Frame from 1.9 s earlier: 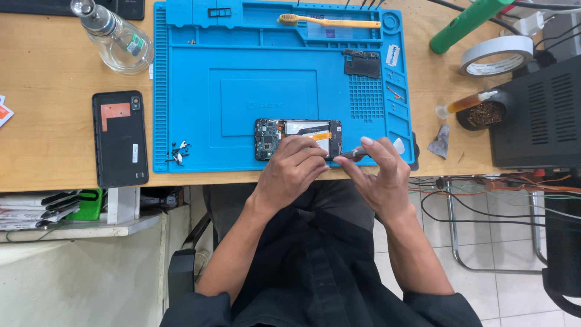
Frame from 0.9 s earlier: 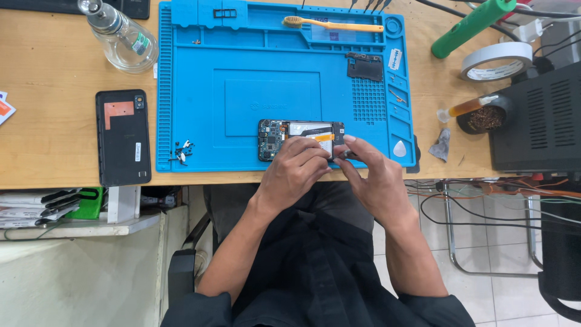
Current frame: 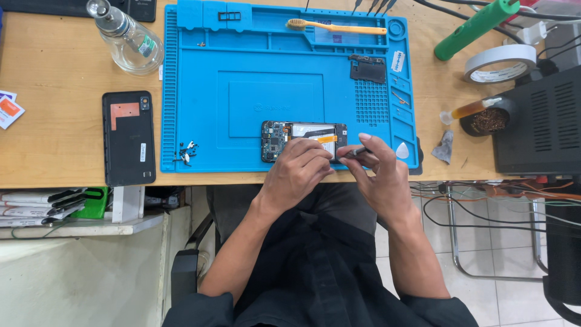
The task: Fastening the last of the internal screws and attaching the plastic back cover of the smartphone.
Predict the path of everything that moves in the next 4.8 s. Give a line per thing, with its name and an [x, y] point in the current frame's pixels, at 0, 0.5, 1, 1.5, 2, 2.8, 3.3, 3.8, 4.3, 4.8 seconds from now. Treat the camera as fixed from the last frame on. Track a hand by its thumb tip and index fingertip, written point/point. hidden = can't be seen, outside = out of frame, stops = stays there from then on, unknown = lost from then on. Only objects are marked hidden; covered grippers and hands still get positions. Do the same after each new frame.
precision screwdriver: [354, 152] [353, 155] [376, 165] [375, 166] [389, 151] [375, 145] [367, 136] stops
left hand: [333, 168]/[327, 165] [333, 168]/[328, 165] [334, 168]/[329, 165] [334, 169]/[328, 166] [347, 189]/[342, 159] [347, 190]/[345, 158] [345, 203]/[344, 162] stops
right hand: [344, 158]/[361, 134] [342, 159]/[361, 136] [353, 167]/[419, 147] [350, 167]/[416, 147] [367, 152]/[433, 135] [358, 150]/[396, 127] [356, 142]/[373, 115] [346, 146]/[368, 119] [357, 146]/[370, 117] [351, 144]/[380, 112]

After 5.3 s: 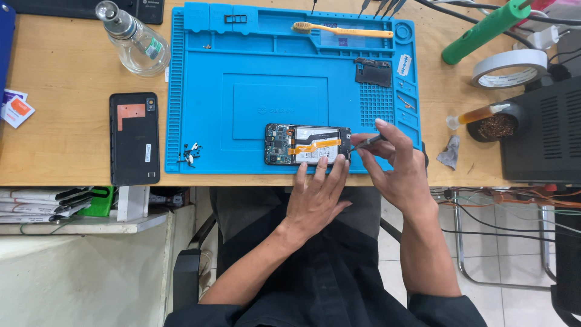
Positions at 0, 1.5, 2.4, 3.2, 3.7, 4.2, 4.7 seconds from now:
precision screwdriver: [368, 142] [446, 128] [401, 143] [396, 139] [394, 140] [384, 138] [369, 132]
right hand: [359, 150]/[377, 121] [432, 122]/[487, 117] [384, 141]/[447, 125] [379, 137]/[439, 124] [377, 138]/[437, 125] [367, 140]/[416, 119] [357, 138]/[373, 112]

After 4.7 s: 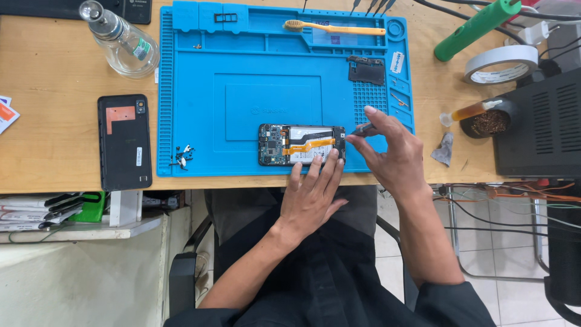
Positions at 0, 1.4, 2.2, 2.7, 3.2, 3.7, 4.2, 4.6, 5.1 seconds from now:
precision screwdriver: [363, 130] [362, 130] [364, 127] [364, 127] [363, 126] [443, 112] [442, 111] [422, 128] [382, 147]
left hand: [345, 202]/[342, 163] [345, 202]/[343, 162] [345, 202]/[342, 163] [345, 202]/[341, 163] [345, 201]/[342, 163] [346, 200]/[341, 161] [346, 201]/[341, 161] [348, 184]/[336, 156] [337, 160]/[335, 153]
right hand: [351, 136]/[366, 109] [352, 138]/[369, 108] [353, 134]/[376, 102] [353, 135]/[375, 103] [351, 135]/[372, 103] [425, 109]/[473, 97] [427, 105]/[481, 98] [407, 125]/[467, 111] [365, 149]/[431, 127]

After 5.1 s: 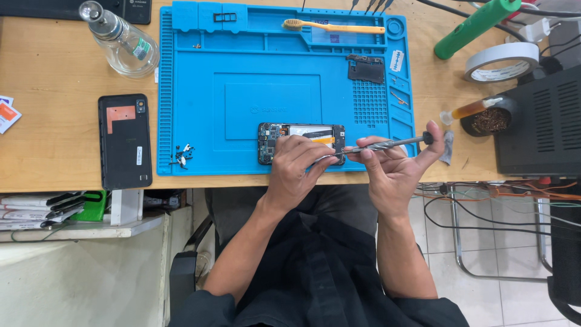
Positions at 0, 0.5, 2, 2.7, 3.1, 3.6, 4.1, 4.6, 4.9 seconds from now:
precision screwdriver: [382, 145] [383, 147] [384, 126] [384, 123] [378, 119] [381, 125] [380, 126] [349, 126] [351, 121]
right hand: [365, 147]/[431, 124] [364, 149]/[429, 126] [367, 127]/[425, 105] [367, 122]/[428, 103] [361, 121]/[422, 100] [363, 126]/[421, 104] [364, 126]/[422, 105] [336, 138]/[357, 104] [340, 129]/[355, 94]

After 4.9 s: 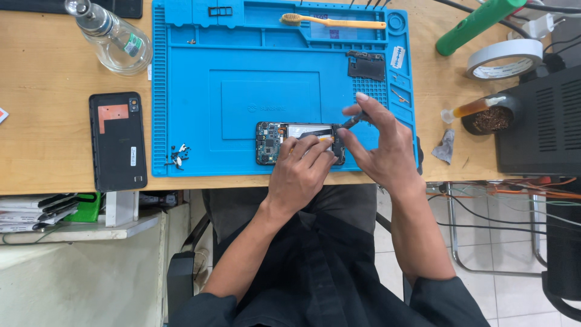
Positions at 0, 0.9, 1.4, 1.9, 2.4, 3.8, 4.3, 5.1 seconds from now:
precision screwdriver: [351, 122] [352, 118] [359, 120] [355, 122] [354, 116] [362, 155] [372, 144] [384, 136]
right hand: [340, 130]/[356, 95] [333, 129]/[358, 90] [355, 129]/[371, 97] [340, 130]/[361, 101] [344, 132]/[355, 89] [341, 160]/[391, 135] [355, 148]/[402, 122] [368, 132]/[425, 112]

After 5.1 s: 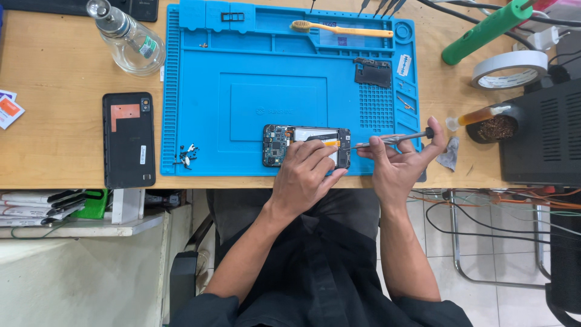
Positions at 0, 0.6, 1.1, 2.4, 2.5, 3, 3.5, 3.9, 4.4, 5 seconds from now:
precision screwdriver: [390, 140] [384, 139] [383, 140] [350, 141] [351, 143] [356, 142] [357, 139] [352, 138] [361, 138] [360, 141]
right hand: [374, 136]/[431, 118] [369, 134]/[425, 115] [369, 135]/[425, 116] [341, 152]/[351, 124] [342, 150]/[345, 125] [346, 148]/[355, 122] [345, 149]/[360, 119] [342, 149]/[352, 118] [352, 147]/[369, 115] [342, 151]/[363, 117]

